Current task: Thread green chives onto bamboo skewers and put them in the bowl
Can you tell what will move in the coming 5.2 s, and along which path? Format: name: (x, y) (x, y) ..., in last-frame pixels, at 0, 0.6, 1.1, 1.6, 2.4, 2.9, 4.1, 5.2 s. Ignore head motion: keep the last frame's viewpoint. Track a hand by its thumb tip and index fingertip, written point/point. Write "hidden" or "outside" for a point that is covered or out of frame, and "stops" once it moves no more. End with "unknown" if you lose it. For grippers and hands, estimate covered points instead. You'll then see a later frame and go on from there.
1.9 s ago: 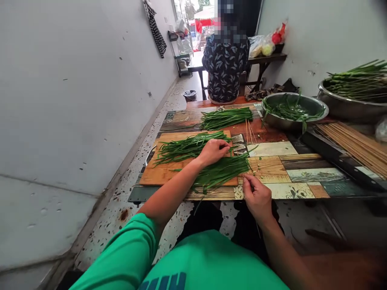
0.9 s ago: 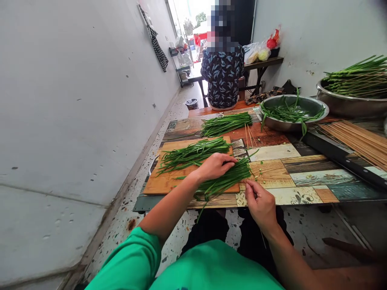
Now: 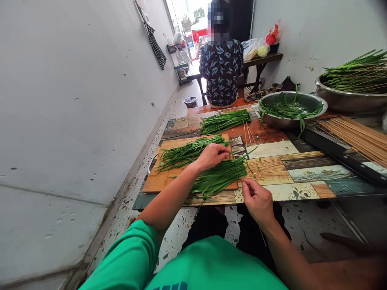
bamboo skewer with green chives: (221, 176) (222, 176) (221, 176) (224, 176) (216, 185) (213, 185) (219, 187) (220, 185)
left hand: (227, 155)/(231, 154) (229, 156)/(233, 156) (232, 157)/(232, 154) (236, 158)/(236, 148) (225, 184)/(234, 163) (178, 170)/(177, 165) (226, 168)/(230, 168) (228, 166)/(231, 166)
right hand: (243, 184)/(239, 182) (244, 184)/(240, 181) (244, 184)/(240, 181) (246, 184)/(241, 181) (240, 201)/(234, 194) (242, 194)/(238, 191) stops

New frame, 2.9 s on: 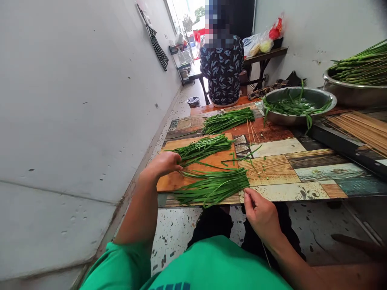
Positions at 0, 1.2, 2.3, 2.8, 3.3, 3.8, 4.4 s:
left hand: (181, 170)/(180, 166) (229, 168)/(233, 167) (231, 166)/(234, 166) (232, 170)/(238, 170) (211, 149)/(210, 143) (221, 166)/(221, 159) (217, 158)/(218, 156)

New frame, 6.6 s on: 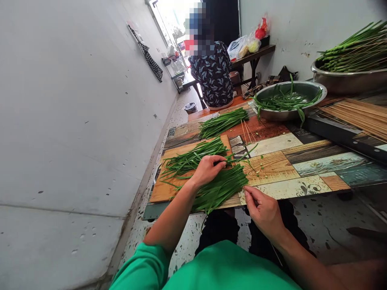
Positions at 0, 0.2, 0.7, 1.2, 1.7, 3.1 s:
left hand: (225, 163)/(228, 163) (225, 163)/(228, 163) (229, 167)/(232, 167) (227, 159)/(231, 160) (227, 161)/(228, 161) (234, 167)/(237, 167)

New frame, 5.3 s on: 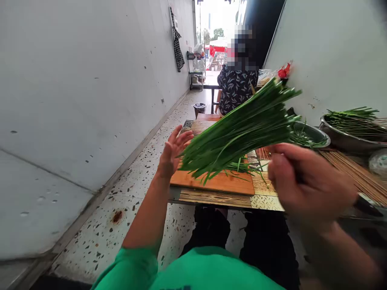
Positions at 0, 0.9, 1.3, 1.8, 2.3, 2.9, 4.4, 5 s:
bamboo skewer with green chives: (242, 130) (225, 189) (227, 183) (227, 185) (228, 185) (234, 183) stops
pile of loose green chives: hidden (226, 154) (243, 148) (244, 152) stops
left hand: (170, 138)/(184, 130) (231, 166)/(235, 154) (227, 153)/(231, 144) (226, 152)/(221, 154) (218, 129)/(215, 130) (243, 162)/(242, 163) stops
right hand: (263, 164)/(259, 152) (252, 201)/(248, 198) (254, 187)/(250, 184) stops

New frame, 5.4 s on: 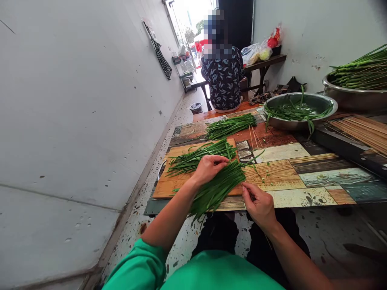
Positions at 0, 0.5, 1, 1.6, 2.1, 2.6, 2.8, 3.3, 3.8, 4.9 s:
left hand: (227, 163)/(230, 162) (222, 168)/(228, 164) (207, 160)/(211, 159) (233, 164)/(236, 164) (216, 159)/(218, 159) (229, 160)/(231, 159) (230, 160)/(231, 159) (231, 163)/(233, 162) (226, 161)/(226, 160) (224, 165)/(233, 162)

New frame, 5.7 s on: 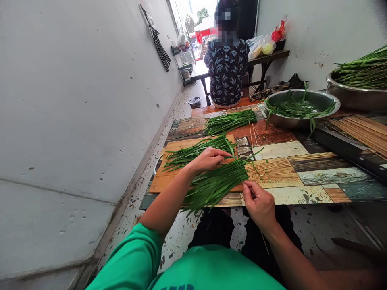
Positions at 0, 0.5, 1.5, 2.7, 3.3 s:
left hand: (222, 160)/(233, 159) (223, 160)/(234, 159) (220, 141)/(222, 138) (187, 152)/(188, 149) (222, 161)/(225, 154)

